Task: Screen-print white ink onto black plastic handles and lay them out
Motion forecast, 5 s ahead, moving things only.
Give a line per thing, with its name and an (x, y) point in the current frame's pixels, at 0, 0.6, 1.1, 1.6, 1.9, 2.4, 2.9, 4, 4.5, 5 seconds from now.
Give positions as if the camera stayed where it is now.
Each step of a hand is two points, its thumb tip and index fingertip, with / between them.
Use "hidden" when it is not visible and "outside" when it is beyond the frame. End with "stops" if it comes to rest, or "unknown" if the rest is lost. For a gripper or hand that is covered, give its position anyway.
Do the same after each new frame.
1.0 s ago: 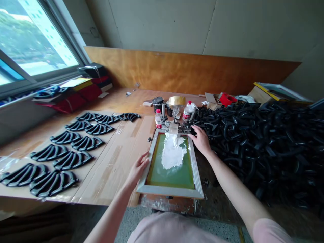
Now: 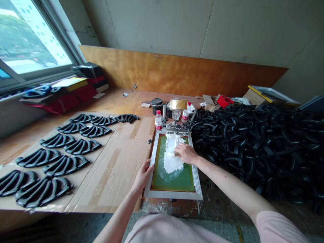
yellow-edged screen printing frame: (173, 164) (182, 124) (179, 123) (179, 123) (180, 122) (175, 163) (173, 163) (183, 123) (178, 122) (178, 122)
small ink squeegee: (175, 153) hidden hidden hidden hidden (176, 132) (176, 153) hidden hidden hidden
curved black plastic handle: hidden (176, 152) (143, 164) (135, 175) stops
curved black plastic handle: hidden hidden hidden (190, 149) (175, 152) hidden hidden (176, 152) (131, 172) (125, 176)
left hand: (154, 164)/(153, 160) (143, 121)/(152, 125) (147, 167)/(146, 176) (140, 148)/(140, 153) (146, 120)/(150, 127) (152, 157)/(153, 154) (153, 164)/(152, 160) (145, 121)/(153, 124) (138, 173)/(139, 183) (136, 160)/(132, 167)
right hand: (175, 152)/(174, 151) (184, 149)/(184, 144) (191, 161)/(191, 158) (192, 154)/(190, 147) (178, 153)/(174, 151) (193, 138)/(192, 133) (177, 150)/(176, 152) (185, 147)/(185, 142) (195, 171)/(190, 169) (198, 158)/(194, 152)

